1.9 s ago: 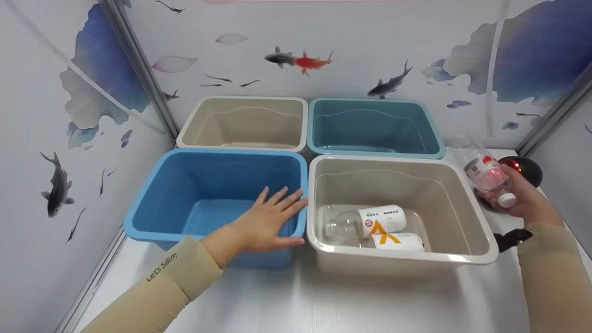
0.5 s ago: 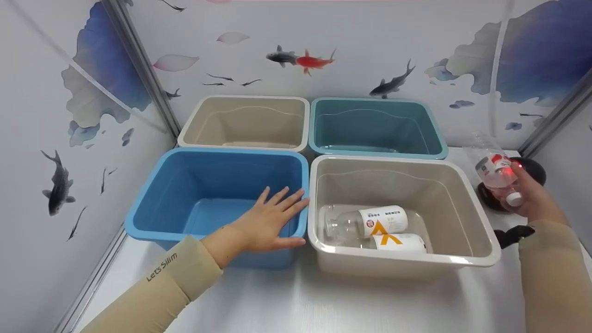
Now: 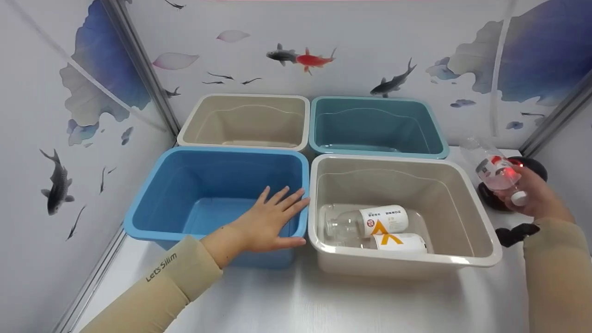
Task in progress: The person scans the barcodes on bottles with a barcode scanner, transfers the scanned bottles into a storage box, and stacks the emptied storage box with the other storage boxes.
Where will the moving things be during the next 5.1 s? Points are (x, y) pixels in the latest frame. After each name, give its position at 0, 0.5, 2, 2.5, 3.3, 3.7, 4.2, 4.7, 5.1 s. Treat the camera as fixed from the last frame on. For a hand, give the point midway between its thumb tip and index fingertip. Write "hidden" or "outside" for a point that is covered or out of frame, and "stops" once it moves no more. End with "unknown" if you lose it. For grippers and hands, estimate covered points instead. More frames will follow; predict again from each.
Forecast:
right hand: (506, 169) (508, 167) (526, 164) (528, 164) stops

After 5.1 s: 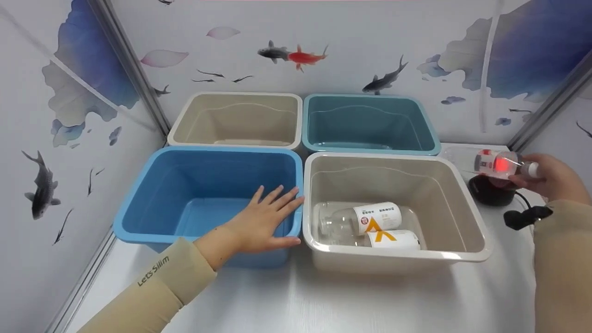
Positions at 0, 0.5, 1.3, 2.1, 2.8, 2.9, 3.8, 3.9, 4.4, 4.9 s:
clear bottle with red and white label: (487, 162) (500, 134) (486, 115) (446, 92) (404, 86) (400, 86) (338, 96) (333, 98) (309, 110) (291, 121)
right hand: (528, 166) (547, 136) (524, 122) (489, 96) (446, 86) (442, 86) (376, 92) (372, 94) (348, 105) (327, 112)

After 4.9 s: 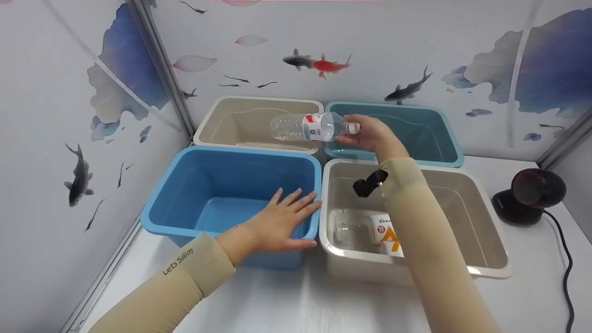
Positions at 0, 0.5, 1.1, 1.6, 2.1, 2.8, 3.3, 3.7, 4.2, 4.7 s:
clear bottle with red and white label: (313, 127) (305, 130) (290, 137) (276, 143) stops
right hand: (348, 119) (343, 125) (329, 130) (328, 132) (340, 129) (361, 161) (373, 189) (378, 207) (390, 227) (389, 226)

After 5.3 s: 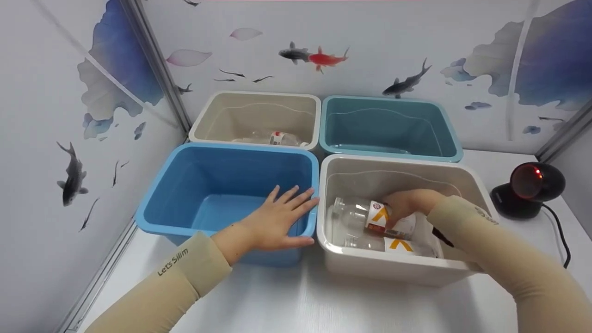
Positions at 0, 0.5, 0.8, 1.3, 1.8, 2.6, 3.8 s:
clear bottle with white and orange label: (376, 216) (373, 216) (375, 215) (383, 213) (390, 205) (396, 190) (465, 139)
right hand: (385, 218) (384, 218) (387, 222) (392, 212) (396, 199) (402, 184) (475, 139)

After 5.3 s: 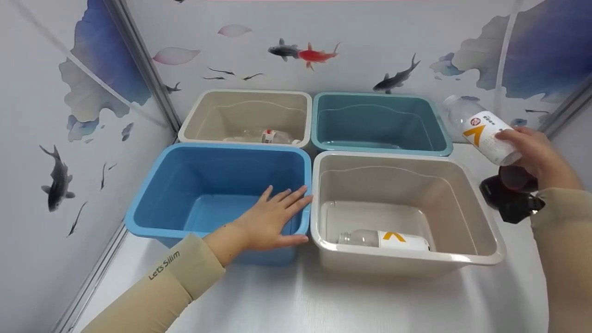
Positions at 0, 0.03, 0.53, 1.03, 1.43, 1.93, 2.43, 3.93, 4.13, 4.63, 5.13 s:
clear bottle with white and orange label: hidden hidden (493, 128) (493, 132) (491, 137) (484, 150) (488, 144) (482, 110) (471, 109) (442, 106) (419, 108)

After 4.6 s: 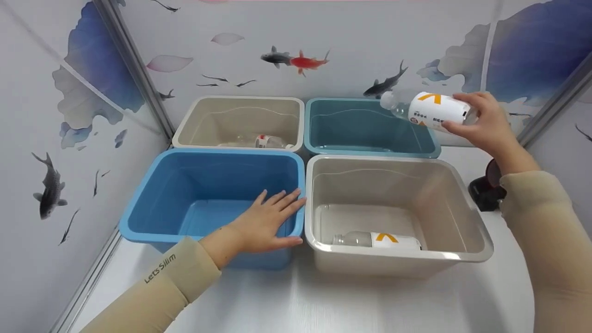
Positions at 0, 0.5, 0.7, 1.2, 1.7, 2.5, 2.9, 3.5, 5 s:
clear bottle with white and orange label: (429, 110) (407, 112) (397, 113) (380, 115) (367, 127) (358, 139) (356, 140) (358, 145) hidden
right hand: (449, 111) (426, 111) (416, 111) (399, 113) (382, 124) (373, 135) (371, 135) (370, 138) (379, 139)

